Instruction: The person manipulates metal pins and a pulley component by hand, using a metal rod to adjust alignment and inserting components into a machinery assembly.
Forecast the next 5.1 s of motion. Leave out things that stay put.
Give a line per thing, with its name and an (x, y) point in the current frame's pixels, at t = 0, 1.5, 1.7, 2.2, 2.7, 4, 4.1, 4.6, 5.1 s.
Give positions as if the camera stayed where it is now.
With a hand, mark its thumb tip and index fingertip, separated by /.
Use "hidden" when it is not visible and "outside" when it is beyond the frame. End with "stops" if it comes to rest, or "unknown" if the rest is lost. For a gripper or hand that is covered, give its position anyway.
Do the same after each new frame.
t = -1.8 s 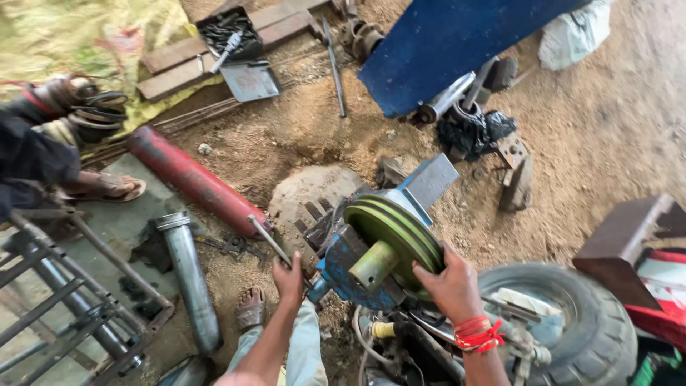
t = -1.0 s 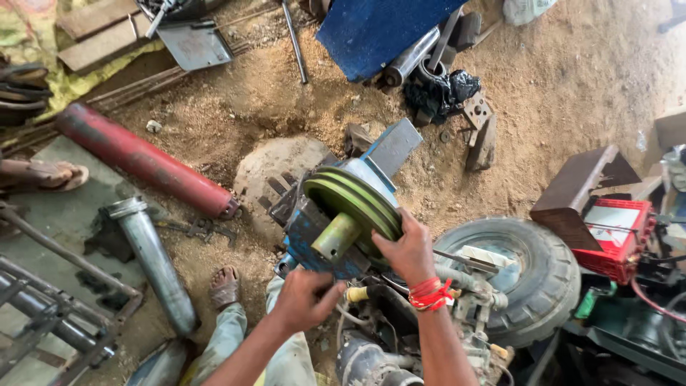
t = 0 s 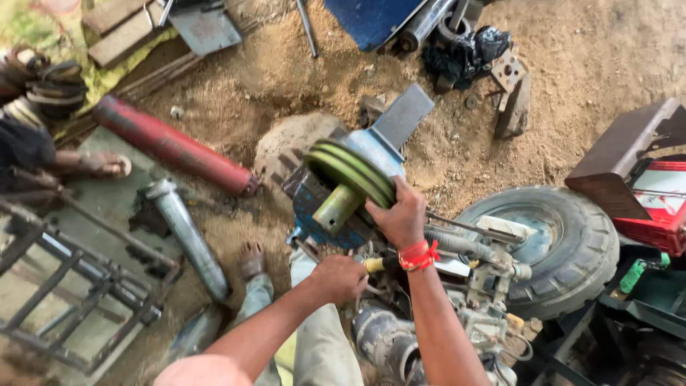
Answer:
long steel tap wrench: (167, 10) (167, 10) (167, 10) (167, 10) (167, 10) (185, 9) stops
left hand: (365, 281)/(356, 283) (134, 356)/(137, 361) (74, 353)/(80, 358) (82, 282)/(86, 289) outside (129, 22)/(127, 15) (120, 3)/outside outside outside
right hand: (367, 199)/(384, 189) (369, 189)/(389, 164) (371, 191)/(389, 169) (366, 204)/(391, 187) (262, 64)/(278, 74) (191, 23)/(196, 18) stops

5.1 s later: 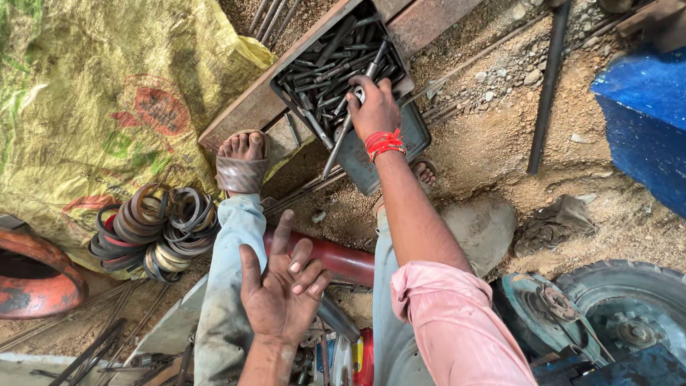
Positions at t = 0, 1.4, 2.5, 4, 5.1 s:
left hand: (239, 246)/(291, 215) (322, 268)/(315, 263) (330, 272)/(342, 248) (322, 247)/(328, 237) (321, 253)/(331, 230)
right hand: (347, 97)/(353, 83) (347, 106)/(352, 102) (349, 100)/(358, 85) (345, 154)/(351, 138) (344, 128)/(352, 109)

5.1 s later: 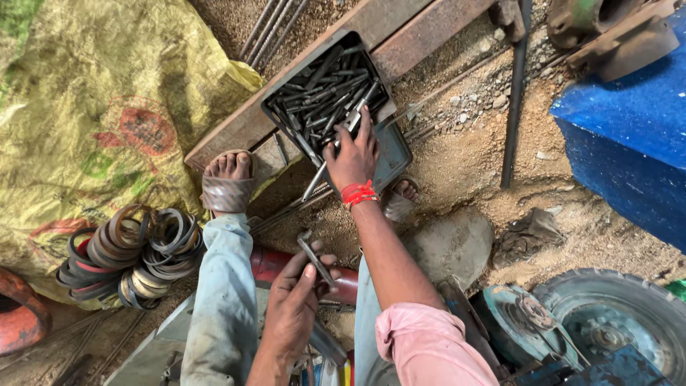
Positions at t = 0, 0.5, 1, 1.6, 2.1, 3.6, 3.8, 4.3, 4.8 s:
long steel tap wrench: (341, 139) (343, 139) (362, 145) stops
short steel threading tap: hidden hidden hidden hidden (342, 141) (357, 226) (355, 220) (349, 212) (358, 149)
right hand: (329, 148)/(336, 130) (329, 147)/(336, 130) (335, 135)/(334, 88) (341, 90)/(343, 68) (350, 151)/(347, 118) (425, 193)/(351, 167) (422, 192)/(351, 164) (424, 192)/(354, 166) (349, 149)/(352, 123)

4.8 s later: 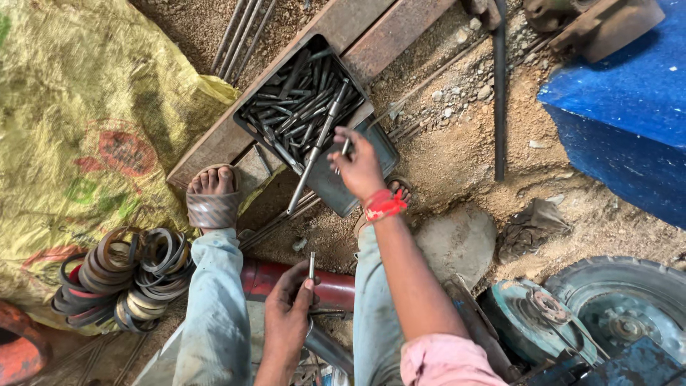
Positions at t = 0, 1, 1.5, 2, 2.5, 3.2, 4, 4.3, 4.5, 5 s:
slim steel threading tap: (312, 271) (317, 271) (316, 272) (299, 276) (306, 278) (309, 276) (270, 282) (264, 288) (265, 286) (272, 284)
dark steel threading tap: hidden hidden hidden hidden hidden hidden (305, 270) (292, 275) (295, 272) (301, 272)
left hand: (311, 281)/(309, 264) (315, 283)/(314, 266) (315, 283)/(313, 267) (290, 287)/(302, 270) (293, 286)/(307, 272) (298, 285)/(311, 269) (287, 282)/(287, 258) (289, 284)/(286, 271) (290, 282)/(285, 271) (299, 280)/(291, 276)
right hand: (333, 154)/(335, 128) (302, 134)/(300, 115) (313, 123)/(306, 107) (308, 133)/(307, 111) (298, 124)/(303, 119) (287, 122)/(294, 112) (329, 280)/(323, 276) (321, 278)/(315, 279) (325, 268)/(315, 269) (332, 260)/(323, 265)

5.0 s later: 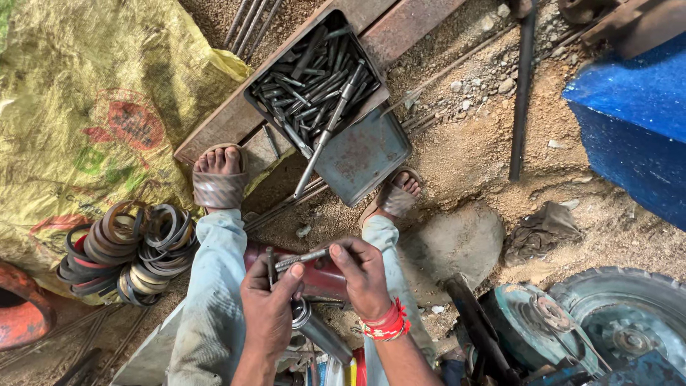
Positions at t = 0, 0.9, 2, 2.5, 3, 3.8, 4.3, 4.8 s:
slim steel threading tap: (271, 268) (289, 262) (273, 264) (282, 260) (287, 261) (276, 267) (284, 268) (293, 266)
left hand: (298, 266)/(292, 261) (311, 264)/(306, 261) (298, 267)/(285, 258) (307, 273)/(282, 250) (307, 272)/(288, 254) (292, 278)/(284, 266) (297, 281)/(292, 268) (306, 281)/(303, 266)
right hand: (334, 248)/(324, 253) (313, 247)/(316, 228) (292, 277)/(289, 240) (306, 281)/(291, 241) (311, 276)/(288, 243) (349, 145)/(367, 122) (363, 131)/(370, 128) (330, 64)/(342, 47)

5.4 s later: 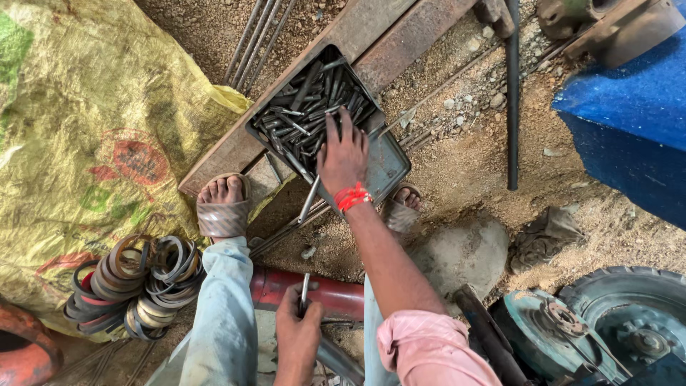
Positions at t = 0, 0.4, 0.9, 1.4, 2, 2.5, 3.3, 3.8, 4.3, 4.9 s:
slim steel threading tap: (304, 291) (306, 291) (307, 292) (310, 294) (308, 293) (309, 293) (304, 286) (304, 285) (310, 279) (320, 247)
shiny steel threading tap: hidden hidden hidden (352, 111) (342, 122) (332, 131) (357, 201) (364, 210) (376, 226) (448, 290)
left hand: (317, 307)/(313, 291) (317, 307)/(315, 294) (318, 309)/(318, 291) (322, 310)/(321, 294) (320, 309)/(319, 292) (322, 310)/(321, 293) (314, 302)/(313, 283) (315, 301)/(315, 281) (320, 300)/(317, 278) (324, 263)/(331, 249)
right hand: (324, 148)/(331, 115) (320, 157)/(327, 138) (314, 139)/(331, 118) (358, 119)/(369, 105) (326, 128)/(339, 114) (340, 137)/(342, 129) (386, 195)/(382, 180) (398, 203)/(392, 189) (406, 212)/(397, 194) (482, 298)/(477, 254)

